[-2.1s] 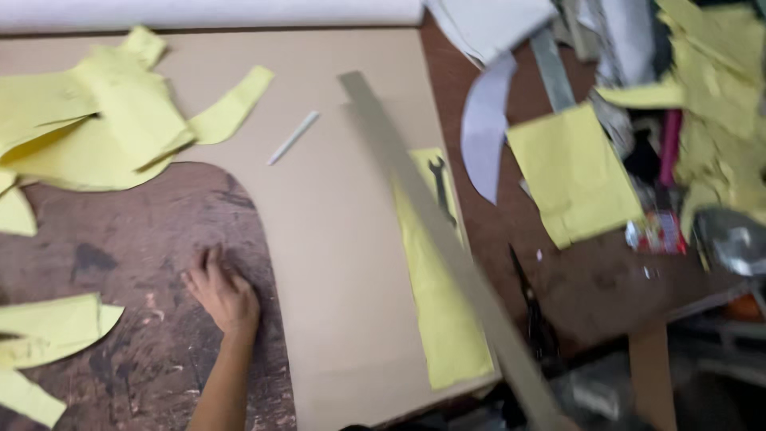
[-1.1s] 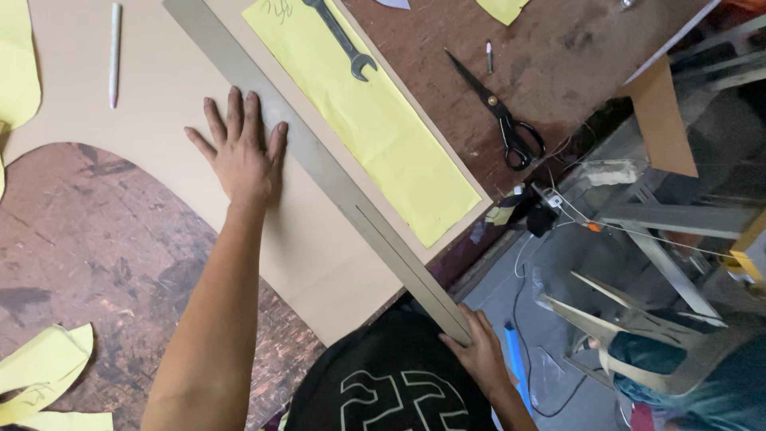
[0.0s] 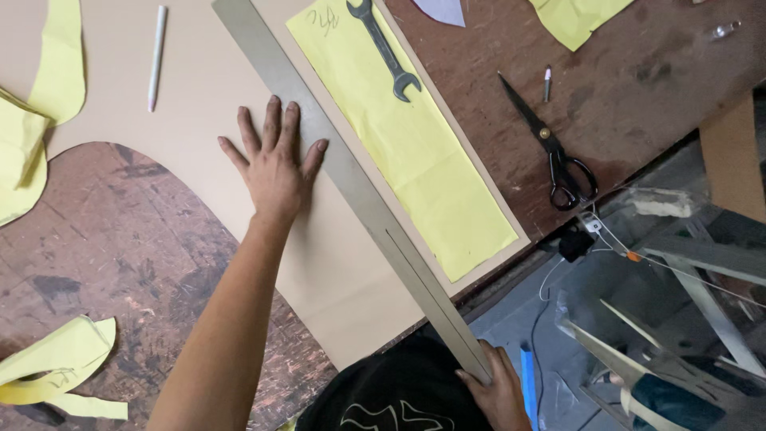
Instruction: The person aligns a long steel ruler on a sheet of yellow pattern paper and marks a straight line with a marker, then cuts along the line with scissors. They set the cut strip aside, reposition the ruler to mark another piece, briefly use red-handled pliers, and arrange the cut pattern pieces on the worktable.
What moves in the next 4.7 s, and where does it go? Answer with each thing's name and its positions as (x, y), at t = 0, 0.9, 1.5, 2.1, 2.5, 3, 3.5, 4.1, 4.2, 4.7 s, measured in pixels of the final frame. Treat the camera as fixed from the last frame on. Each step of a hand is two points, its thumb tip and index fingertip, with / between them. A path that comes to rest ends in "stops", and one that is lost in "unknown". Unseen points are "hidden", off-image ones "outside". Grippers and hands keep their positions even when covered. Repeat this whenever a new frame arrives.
long steel ruler: (385, 233) (383, 234) (382, 233) (385, 235) (386, 234) (390, 233) (383, 230) (377, 222) (376, 218) (371, 213)
left hand: (325, 145)/(292, 106) (342, 178)/(348, 123) (345, 178)/(340, 119) (345, 177)/(295, 109) (347, 177)/(296, 109) (345, 177)/(297, 110) (342, 178)/(309, 93) (342, 180)/(327, 102) (333, 158)/(301, 90) (293, 122)/(259, 83)
right hand: (460, 373)/(480, 340) (417, 248)/(411, 217) (432, 324)/(455, 283) (447, 354)/(461, 310) (447, 354)/(462, 311) (456, 313)/(472, 281) (431, 260)/(427, 229) (393, 260)/(396, 216) (389, 260)/(389, 219) (386, 261)/(388, 222)

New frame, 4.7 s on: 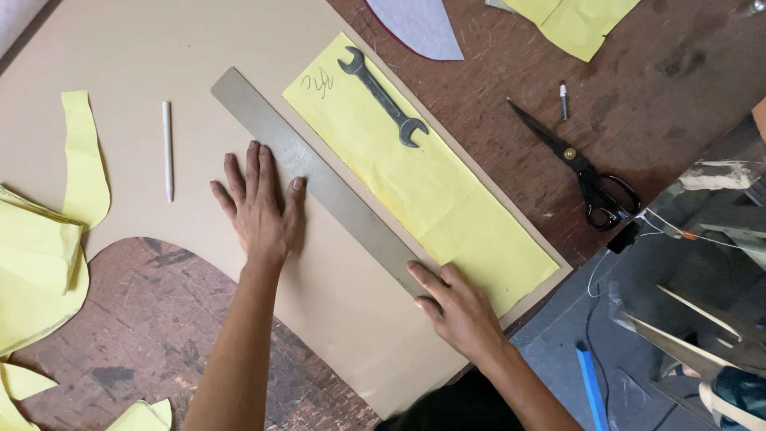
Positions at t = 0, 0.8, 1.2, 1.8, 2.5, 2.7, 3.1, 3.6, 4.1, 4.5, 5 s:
long steel ruler: (393, 257) (406, 275) (406, 277) (409, 277) (406, 274) (407, 276) stops
white marking pen: (168, 151) (168, 151) (168, 151) (168, 151) (168, 151) (168, 151) (168, 151) (168, 151) (169, 156) (273, 111) (283, 108)
left hand: (300, 180)/(261, 147) (305, 183)/(263, 149) (327, 201)/(272, 147) (333, 216)/(312, 137) (334, 212)/(333, 155) (336, 212)/(330, 156) (351, 221)/(307, 141) (349, 219)/(287, 142) (324, 189)/(290, 141) (349, 218)/(293, 144) (353, 222)/(288, 140)
right hand: (417, 304)/(412, 264) (464, 368)/(459, 326) (465, 369)/(460, 327) (469, 362)/(458, 316) (444, 304)/(439, 257) (439, 326)/(436, 280) (461, 357)/(472, 314) (443, 307)/(440, 284) (169, 159)/(158, 160) (281, 127)/(269, 106) (313, 125)/(286, 107)

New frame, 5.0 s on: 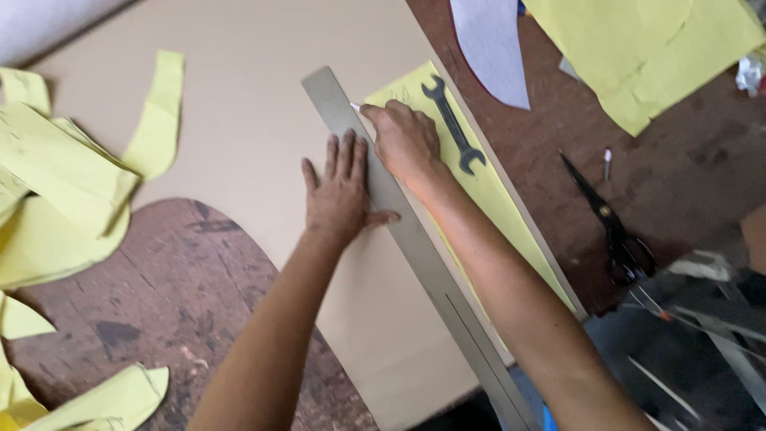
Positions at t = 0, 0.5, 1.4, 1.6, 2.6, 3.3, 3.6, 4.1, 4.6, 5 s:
long steel ruler: (443, 293) (440, 297) (430, 369) (421, 343) (246, 132) (268, 125) stops
white marking pen: (363, 111) (547, 429) (568, 430) (585, 353) (424, 3) outside outside outside outside outside
curved maroon fabric pieces with white backing: (490, 41) (490, 41) (490, 41) (490, 41) (490, 41) outside outside outside outside outside
wide folded yellow pattern paper: (634, 46) (634, 46) (634, 46) (634, 46) (634, 46) (634, 46) outside outside stops
blue and yellow utility knife: hidden hidden hidden hidden hidden hidden (527, 23) outside outside outside
left hand: (399, 227)/(358, 140) (393, 225)/(355, 138) (401, 362)/(417, 286) (402, 366)/(416, 294) (292, 138)/(273, 107) (293, 135)/(272, 107) (291, 136)/(273, 108) (292, 137)/(274, 106) (294, 142)/(281, 108) (293, 138)/(281, 108)
right hand: (385, 132)/(365, 111) outside/(544, 411) outside/(569, 410) (597, 381)/(589, 334) (437, 35)/outside (499, 9)/outside outside (528, 1)/outside (492, 5)/outside (476, 19)/outside

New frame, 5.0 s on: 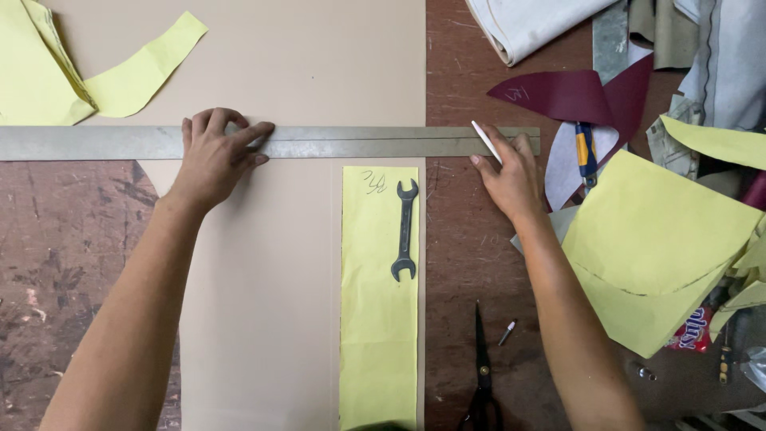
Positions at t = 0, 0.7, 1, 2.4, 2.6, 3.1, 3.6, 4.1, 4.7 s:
long steel ruler: (245, 142) (252, 136) (252, 136) (296, 149) (273, 138) (268, 141) stops
white marking pen: (488, 144) (490, 146) (490, 145) (488, 144) (486, 146) (490, 155) (362, 171) (386, 164) (509, 272)
left hand: (263, 161)/(269, 130) (264, 154)/(262, 123) (263, 154)/(261, 121) (273, 152)/(258, 137) (280, 152)/(263, 122) (296, 155)/(264, 130) (299, 154)/(277, 126) (299, 152)/(279, 125) (308, 155)/(274, 123)
right hand: (473, 160)/(484, 125) (472, 161)/(486, 126) (472, 161)/(486, 124) (477, 156)/(488, 126) (475, 161)/(484, 124) (483, 164)/(494, 138) (375, 181)/(365, 166) (405, 166)/(390, 158) (508, 289)/(513, 277)

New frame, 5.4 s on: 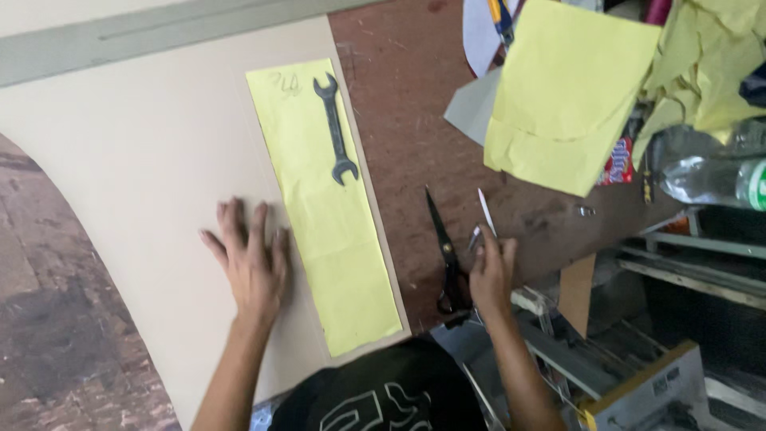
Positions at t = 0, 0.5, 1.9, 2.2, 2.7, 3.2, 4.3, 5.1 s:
white marking pen: (487, 214) (480, 200) (487, 207) stops
black tailor's scissors: (449, 256) (449, 256) (447, 222) (446, 103) (390, 28) (386, 28) (370, 30) (330, 35)
left hand: (281, 237)/(263, 208) (281, 284)/(267, 259) (315, 131)/(294, 101) (319, 133)/(301, 100) (319, 132)/(304, 100) (319, 129)/(306, 100) (324, 129)/(308, 100) (326, 128)/(309, 98)
right hand: (481, 249)/(484, 227) (482, 222)/(483, 214) (480, 260)/(470, 253) (500, 118)/(473, 121) (454, 11)/(427, 32) (447, 16)/(424, 32) (424, 23)/(408, 34) (383, 31)/(370, 42)

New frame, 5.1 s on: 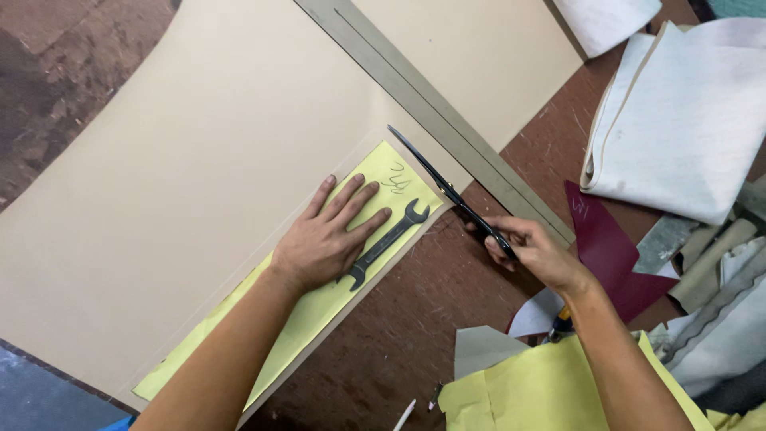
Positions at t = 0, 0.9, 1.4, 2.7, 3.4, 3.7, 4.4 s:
black tailor's scissors: (454, 195) (465, 219) outside outside outside (110, 424) (126, 411)
left hand: (374, 242)/(391, 210) (372, 239)/(390, 207) (372, 231)/(391, 207) (166, 299)/(200, 273) stops
right hand: (486, 242)/(470, 233) (498, 277)/(481, 261) outside outside outside outside outside

